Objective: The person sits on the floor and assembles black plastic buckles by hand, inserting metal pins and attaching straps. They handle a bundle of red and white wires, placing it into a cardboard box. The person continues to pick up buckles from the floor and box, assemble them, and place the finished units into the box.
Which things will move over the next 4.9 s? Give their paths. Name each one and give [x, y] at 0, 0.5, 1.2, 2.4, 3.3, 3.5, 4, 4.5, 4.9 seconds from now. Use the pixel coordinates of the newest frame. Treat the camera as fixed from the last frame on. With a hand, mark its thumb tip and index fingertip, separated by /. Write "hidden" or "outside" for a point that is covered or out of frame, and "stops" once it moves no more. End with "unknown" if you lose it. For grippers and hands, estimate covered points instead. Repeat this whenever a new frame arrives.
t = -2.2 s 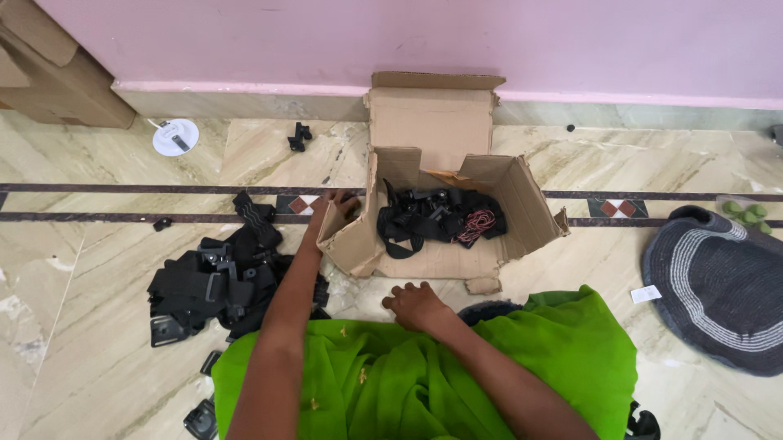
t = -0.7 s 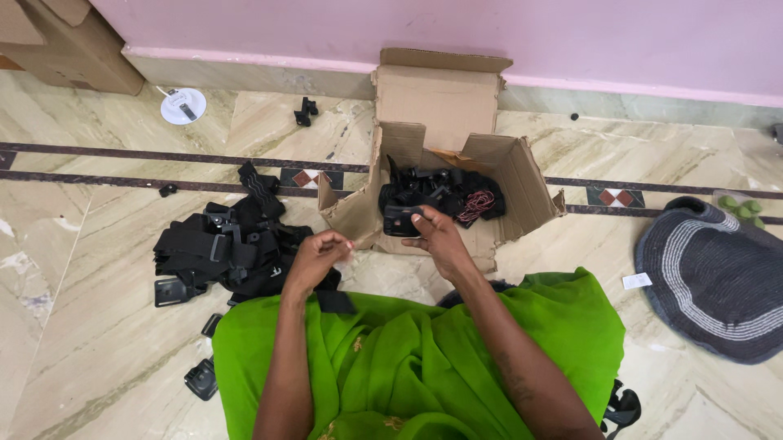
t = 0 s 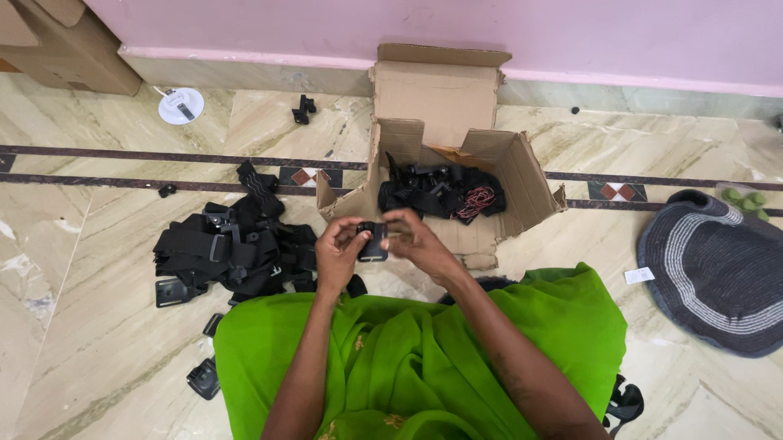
black plastic buckle plate: [372, 241] [378, 256] [399, 224] hidden hidden hidden hidden hidden hidden
black plastic mount with thumbscrew: [302, 109] [302, 109] [302, 109] [302, 109] [309, 121] [308, 128] [358, 212] [378, 223] [375, 227]
left hand: [367, 235]/[361, 221] [372, 242]/[372, 234] [344, 250]/[337, 238] [307, 212]/[320, 214] [306, 136]/[309, 126] [308, 138]/[304, 132] [342, 209]/[347, 206] [383, 233]/[377, 214] [377, 233]/[375, 214]
right hand: [387, 243]/[388, 222] [385, 244]/[381, 230] [413, 225]/[411, 219] [407, 229]/[404, 208] [400, 241]/[400, 232] [398, 238]/[399, 231] [409, 208]/[396, 199] [389, 231]/[389, 219] [389, 234]/[386, 220]

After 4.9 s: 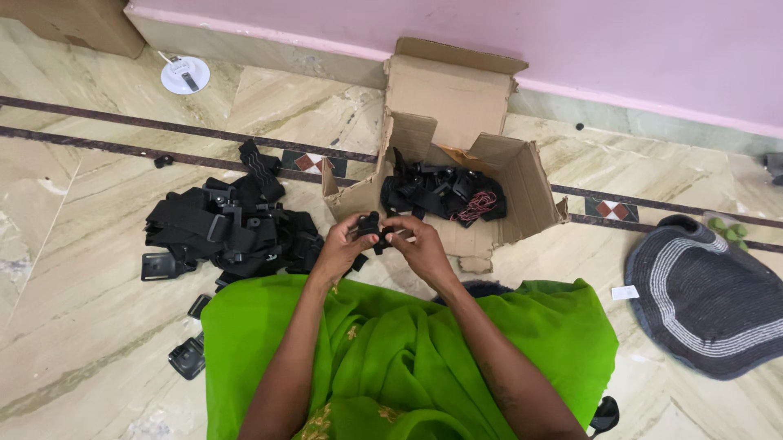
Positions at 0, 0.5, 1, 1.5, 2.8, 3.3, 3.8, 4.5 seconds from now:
black plastic mount with thumbscrew: [374, 230] [374, 229] [415, 227] hidden hidden hidden hidden hidden
short black strap: [358, 262] [358, 262] [358, 262] [349, 266] [348, 235] [371, 265] [405, 237] [375, 279]
left hand: [375, 235]/[374, 215] [375, 241]/[372, 216] [333, 223]/[333, 214] [343, 283]/[343, 256] [327, 214]/[325, 213] [358, 221]/[359, 221] [403, 254]/[394, 249] [379, 291]/[380, 271]
right hand: [387, 237]/[385, 223] [400, 226]/[396, 218] [408, 230]/[405, 221] [433, 213]/[429, 206] [404, 241]/[396, 235] [376, 260]/[379, 257] [418, 217]/[415, 219] [379, 291]/[373, 281]

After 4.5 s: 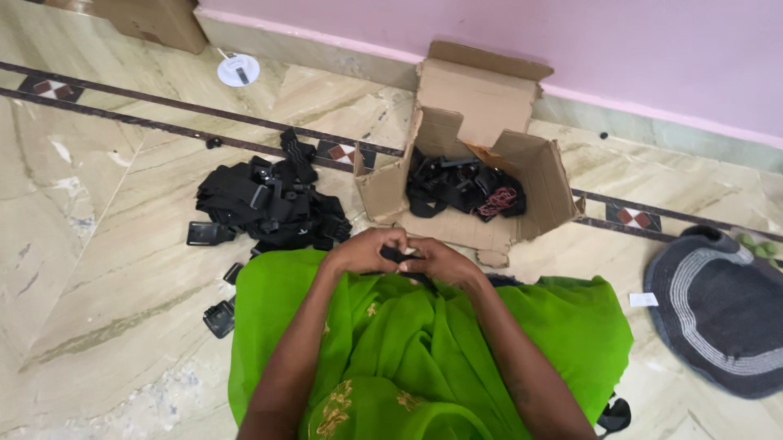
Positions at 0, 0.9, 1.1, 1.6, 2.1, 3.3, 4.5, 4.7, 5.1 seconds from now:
short black strap: [398, 255] hidden hidden [472, 217] stops
black phone holder clamp: hidden hidden [318, 168] [390, 226] [487, 206] [443, 219] [422, 226] [413, 219] [410, 221]
left hand: [400, 270]/[403, 251] [339, 173]/[337, 161] [313, 170]/[316, 163] [371, 199]/[376, 209] [374, 218]/[373, 206] [429, 235]/[428, 214] [416, 234]/[423, 223] [416, 222]/[416, 214] [416, 222]/[413, 211]
right hand: [400, 270]/[395, 262] [437, 218]/[437, 210] [435, 222]/[435, 213] [403, 263]/[412, 213] [507, 200]/[492, 211] [448, 226]/[453, 201] [444, 225]/[436, 211] [439, 222]/[435, 216] [435, 223]/[433, 223]

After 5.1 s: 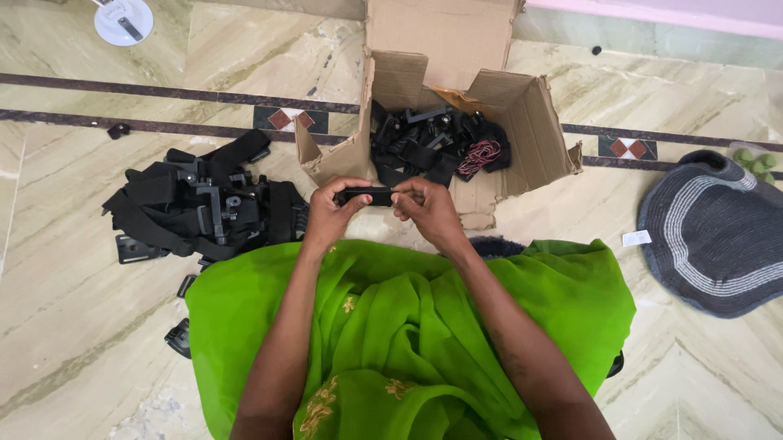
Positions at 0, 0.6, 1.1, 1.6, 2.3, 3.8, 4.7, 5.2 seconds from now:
black phone holder clamp: [366, 197] [365, 201] [351, 211] [355, 210] [339, 207] [346, 210] stops
left hand: [372, 198]/[367, 185] [357, 192]/[360, 192] [324, 179]/[346, 204] [322, 194]/[345, 198] [291, 183]/[332, 202] [304, 191]/[336, 198] stops
right hand: [395, 196]/[393, 194] [384, 208]/[386, 192] [371, 222]/[381, 214] [379, 203]/[383, 224] [371, 212]/[373, 196] [386, 213]/[381, 203] [380, 212]/[380, 194] [379, 206]/[377, 198]

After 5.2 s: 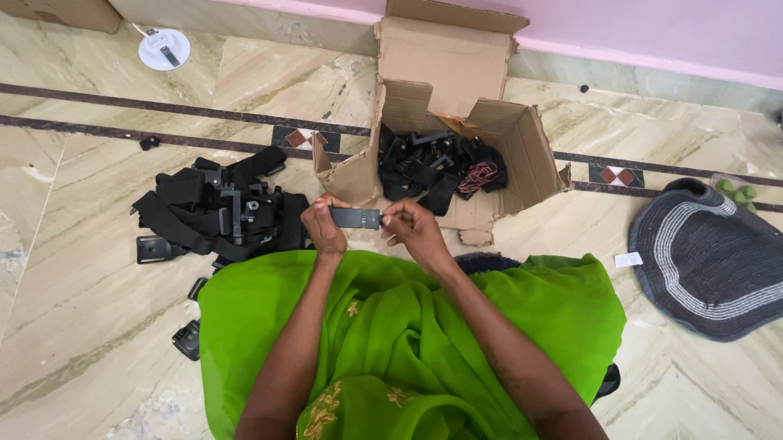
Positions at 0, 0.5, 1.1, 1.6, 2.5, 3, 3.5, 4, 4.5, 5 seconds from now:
right hand: [385, 219]/[384, 212] [396, 210]/[392, 211] [389, 214]/[386, 211] [392, 225]/[390, 204] [390, 216]/[390, 201] [382, 221]/[383, 210] [389, 215]/[387, 205] [397, 201]/[394, 196] [394, 213]/[393, 199] [390, 223]/[389, 204]

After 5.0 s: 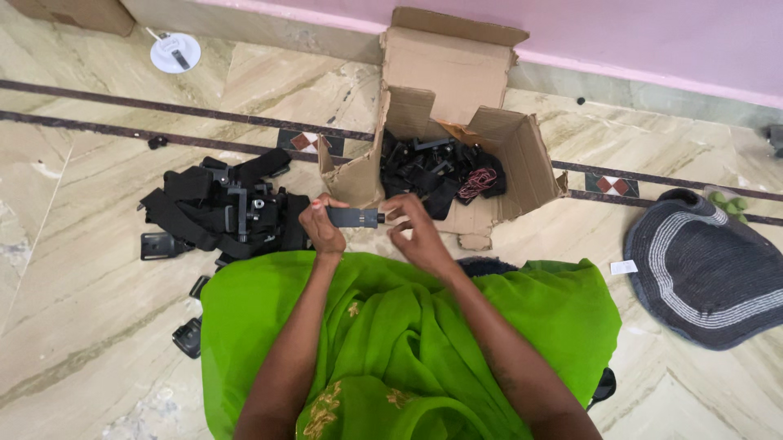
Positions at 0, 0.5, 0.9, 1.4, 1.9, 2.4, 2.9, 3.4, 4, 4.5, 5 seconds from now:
black phone holder clamp: [352, 218] [353, 220] [353, 218] [353, 218] [353, 218] [352, 217] [352, 219] [352, 217] [354, 227] [432, 172] hidden
left hand: [313, 201]/[344, 208] [317, 201]/[345, 208] [317, 200]/[347, 208] [319, 200]/[347, 207] [317, 200]/[346, 208] [317, 200]/[345, 206] [316, 199]/[346, 207] [318, 200]/[344, 208] [322, 209]/[346, 215] [422, 280]/[419, 276] outside
right hand: [390, 230]/[390, 211] [389, 229]/[389, 210] [388, 229]/[388, 209] [393, 217]/[391, 201] [402, 209]/[405, 194] [395, 221]/[397, 196] [383, 232]/[385, 208] [388, 222]/[388, 199] [377, 218]/[377, 218] [447, 184]/[465, 160] [414, 243]/[414, 225]

